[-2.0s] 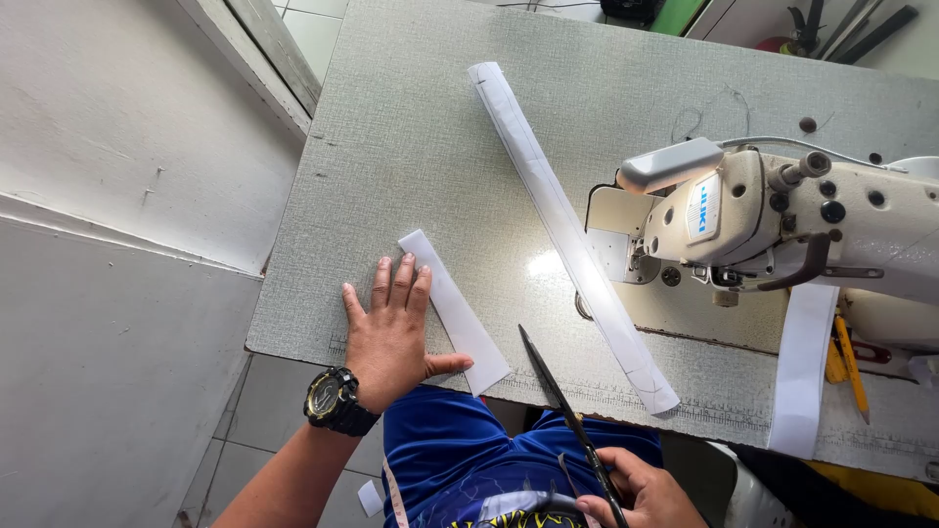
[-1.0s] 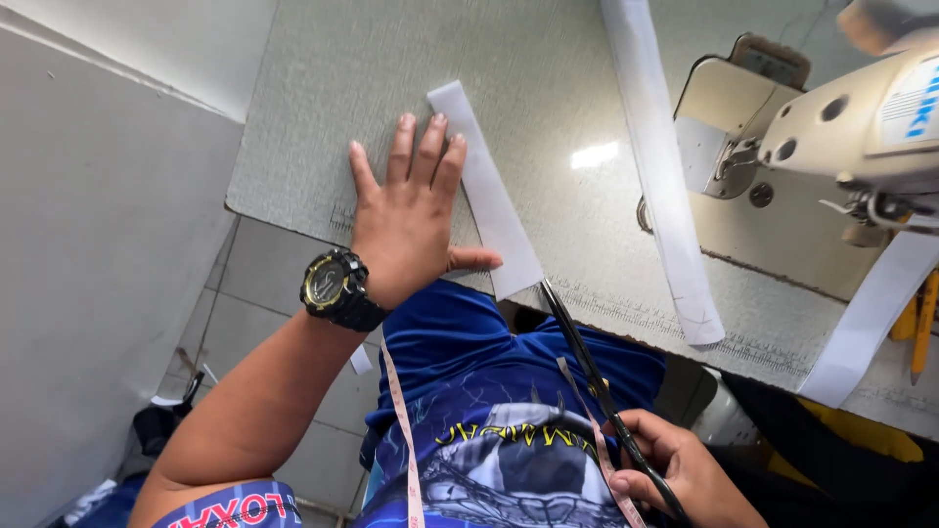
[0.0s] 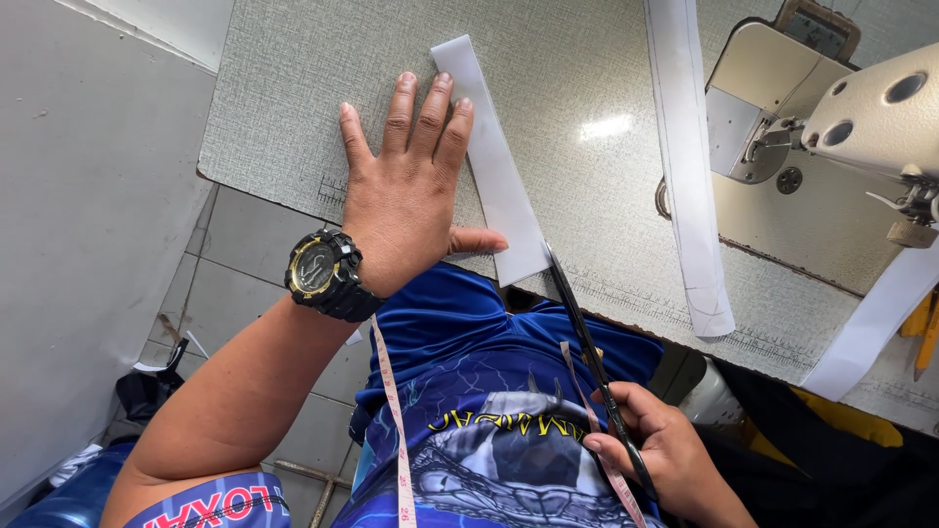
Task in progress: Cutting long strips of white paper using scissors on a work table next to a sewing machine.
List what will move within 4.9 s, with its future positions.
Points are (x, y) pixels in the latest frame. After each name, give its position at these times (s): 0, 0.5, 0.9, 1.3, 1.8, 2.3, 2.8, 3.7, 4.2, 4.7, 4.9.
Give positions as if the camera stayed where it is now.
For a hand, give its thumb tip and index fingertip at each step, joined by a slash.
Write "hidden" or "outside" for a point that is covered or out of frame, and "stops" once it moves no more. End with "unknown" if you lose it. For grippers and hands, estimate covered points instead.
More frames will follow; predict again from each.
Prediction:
black-handled tailor scissors: (594, 361) (583, 340) (581, 334) (577, 320) (570, 302) (565, 286) (560, 275) (548, 250) (539, 229) (528, 216) (528, 220)
right hand: (588, 442)/(592, 406) (577, 423)/(585, 389) (577, 421)/(586, 390) (570, 403)/(579, 372) (562, 389)/(572, 355) (554, 374)/(565, 338) (546, 359)/(556, 326) (529, 330)/(541, 301) (516, 308)/(530, 289) (505, 294)/(521, 278) (506, 297)/(529, 276)

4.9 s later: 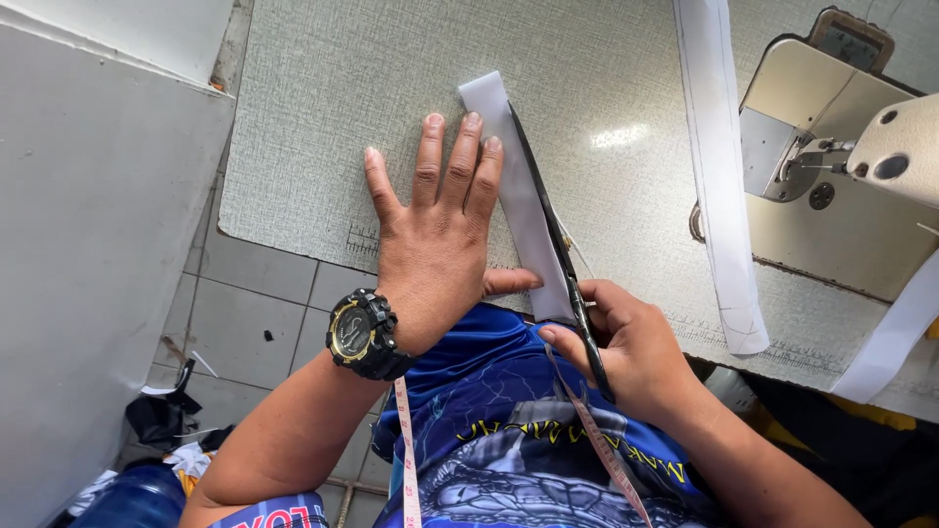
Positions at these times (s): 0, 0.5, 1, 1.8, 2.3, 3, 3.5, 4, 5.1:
black-handled tailor scissors: (560, 252) (555, 239) (551, 225) (611, 338) (636, 350) (623, 351) (664, 301) (618, 355) (617, 353)
tapered white paper strip: (521, 198) (521, 198) (521, 198) (582, 319) (615, 345) (600, 340) (592, 315) stops
left hand: (538, 287)/(494, 140) (540, 285)/(495, 143) (538, 288)/(493, 144) (561, 210)/(558, 221) (604, 247)/(598, 261) (591, 240)/(587, 254) (569, 236)/(566, 243) (579, 250)/(570, 269) (586, 250)/(574, 275)
right hand: (545, 334)/(564, 308) (537, 326)/(556, 303) (532, 312)/(546, 288) (593, 432)/(591, 386) (601, 445)/(606, 386) (585, 438)/(597, 387) (627, 391)/(642, 341) (592, 451)/(602, 383) (585, 441)/(601, 383)

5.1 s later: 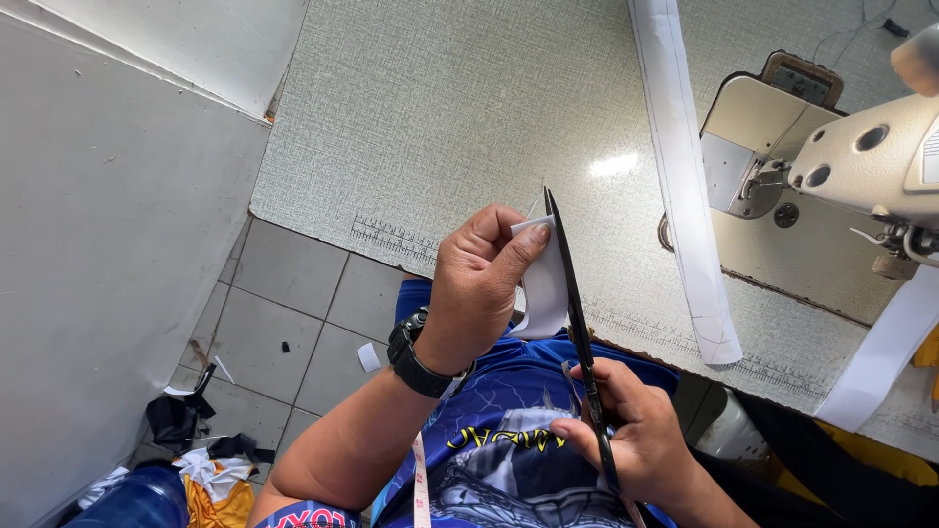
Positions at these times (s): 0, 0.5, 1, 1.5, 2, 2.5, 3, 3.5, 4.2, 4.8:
black-handled tailor scissors: (582, 339) (591, 326) (580, 338) (585, 344) (582, 347) (580, 350) (624, 231) (637, 208) stops
tapered white paper strip: (544, 289) (544, 287) (543, 288) (545, 287) (543, 286) (543, 291) (539, 278) (545, 313) (552, 295) (536, 250)
left hand: (543, 230)/(533, 251) (536, 229)/(529, 245) (541, 230)/(532, 247) (542, 232)/(535, 249) (543, 233)/(535, 253) (545, 234)/(535, 253) (513, 219)/(527, 214) (541, 263)/(554, 254) (543, 292)/(536, 305) (508, 166)/(502, 183)
right hand: (555, 428)/(573, 375) (566, 409)/(580, 371) (556, 432)/(574, 374) (562, 436)/(575, 375) (555, 431)/(575, 377) (551, 426)/(572, 383) (606, 319)/(625, 242) (537, 285)/(555, 283) (576, 354)/(578, 350) (561, 348)/(560, 334)

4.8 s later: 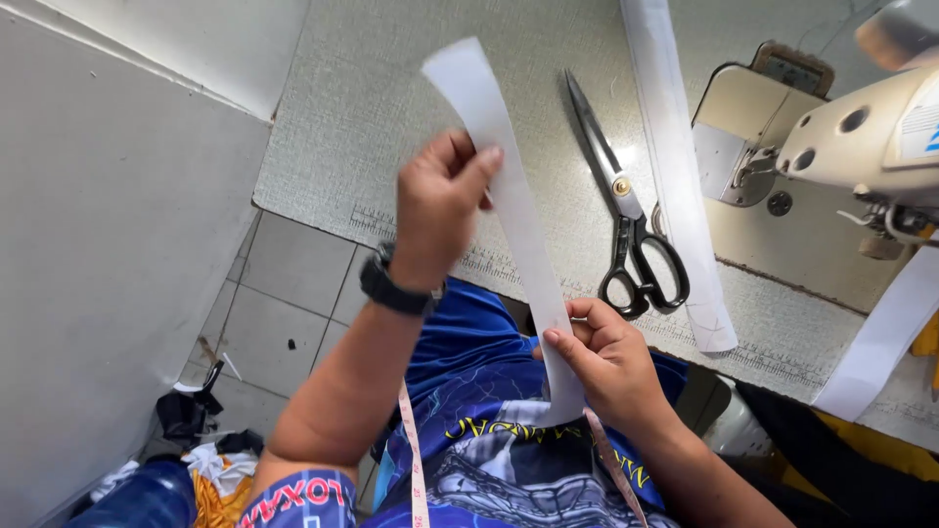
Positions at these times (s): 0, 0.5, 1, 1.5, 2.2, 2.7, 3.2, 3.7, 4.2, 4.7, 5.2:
black-handled tailor scissors: (625, 197) (625, 197) (625, 197) (624, 193) (592, 336) (640, 326) (603, 327) (566, 335) stops
tapered white paper strip: (522, 235) (507, 211) (516, 206) (514, 187) (514, 187) (514, 187) (503, 188) (488, 189) (479, 189) stops
left hand: (495, 153)/(490, 170) (479, 144)/(453, 87) (525, 236)/(499, 159) (525, 229)/(496, 152) (514, 205)/(501, 158) (532, 288)/(503, 168) (531, 291)/(528, 250) (507, 275)/(520, 254) stops
right hand: (552, 334)/(551, 321) (556, 358)/(555, 350) (577, 391)/(574, 377) (638, 292)/(649, 244) (648, 419)/(613, 353) (683, 418)/(662, 345) (640, 423)/(622, 350) (589, 432)/(586, 359) (578, 428)/(582, 354) (573, 430)/(585, 357) (570, 434)/(582, 357)

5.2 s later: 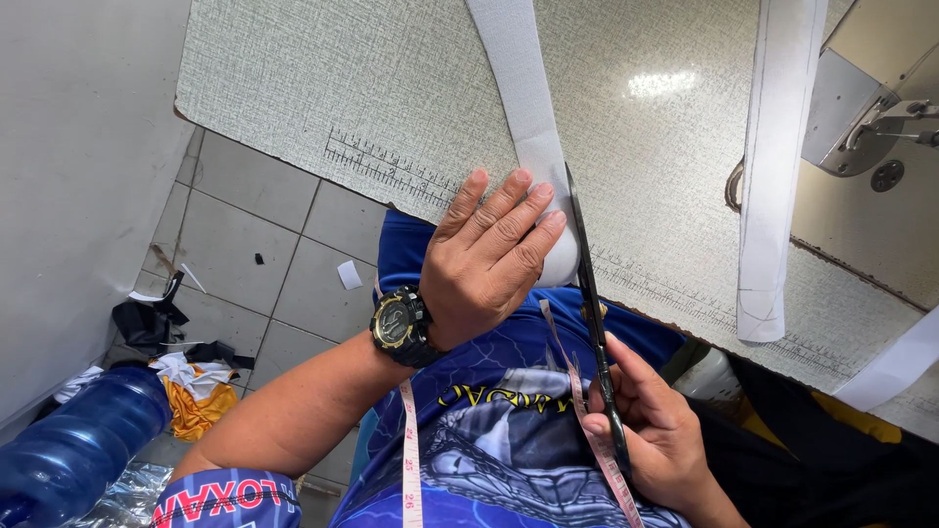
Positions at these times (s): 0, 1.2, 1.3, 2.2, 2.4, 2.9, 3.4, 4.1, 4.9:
black-handled tailor scissors: (593, 311) (593, 299) (594, 299) (593, 288) (592, 289) (589, 278) (590, 273) stops
tapered white paper strip: (534, 135) (538, 140) (541, 138) (535, 133) (535, 133) (539, 135) (541, 131) (533, 117) (525, 117)
left hand: (542, 243)/(561, 220) (535, 240)/(559, 208) (532, 224)/(560, 188) (529, 233)/(560, 214) (529, 226)/(563, 196) (526, 237)/(568, 219) (534, 247)/(567, 230) (527, 222)/(559, 174) (520, 217)/(558, 182)
right hand: (589, 424)/(609, 336) (585, 408)/(607, 320) (586, 408)/(608, 321) (585, 396)/(605, 310) (582, 397)/(603, 310) (574, 389)/(598, 302) (577, 385)/(601, 297) stops

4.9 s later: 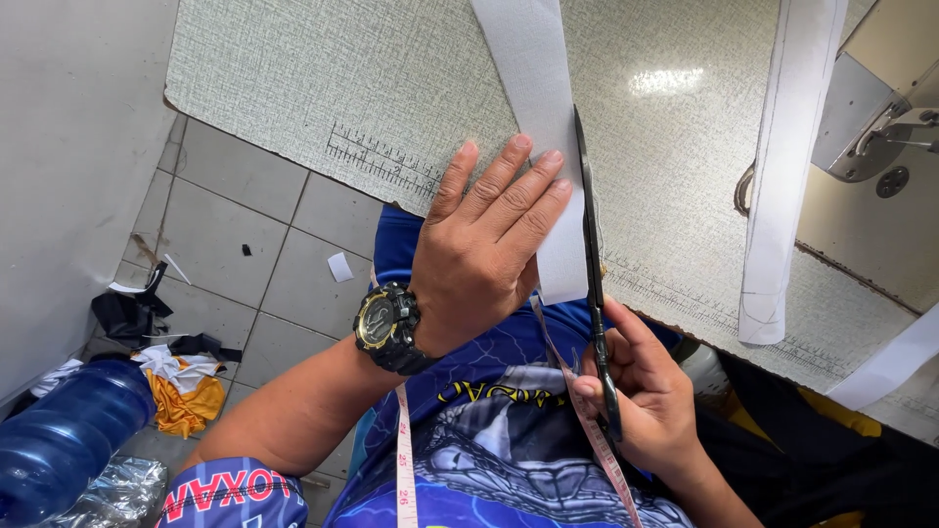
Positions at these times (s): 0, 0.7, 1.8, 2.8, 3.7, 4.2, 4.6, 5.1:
black-handled tailor scissors: (594, 271) (594, 271) (619, 335) (615, 344) (605, 327) (609, 311) stops
tapered white paper strip: (549, 126) (546, 126) (588, 78) (569, 144) (569, 157) stops
left hand: (529, 223)/(569, 187) (527, 220)/(565, 187) outside (562, 247)/(583, 220) (560, 256)/(581, 224) (563, 266)/(584, 228) (557, 267)/(584, 235) (556, 260)/(580, 232)
right hand: (578, 384)/(603, 297) (581, 385)/(604, 296) (611, 446)/(640, 364) (606, 452)/(622, 364) (585, 424)/(605, 346) (591, 420)/(612, 340) (590, 427)/(612, 344) (581, 415)/(609, 338)

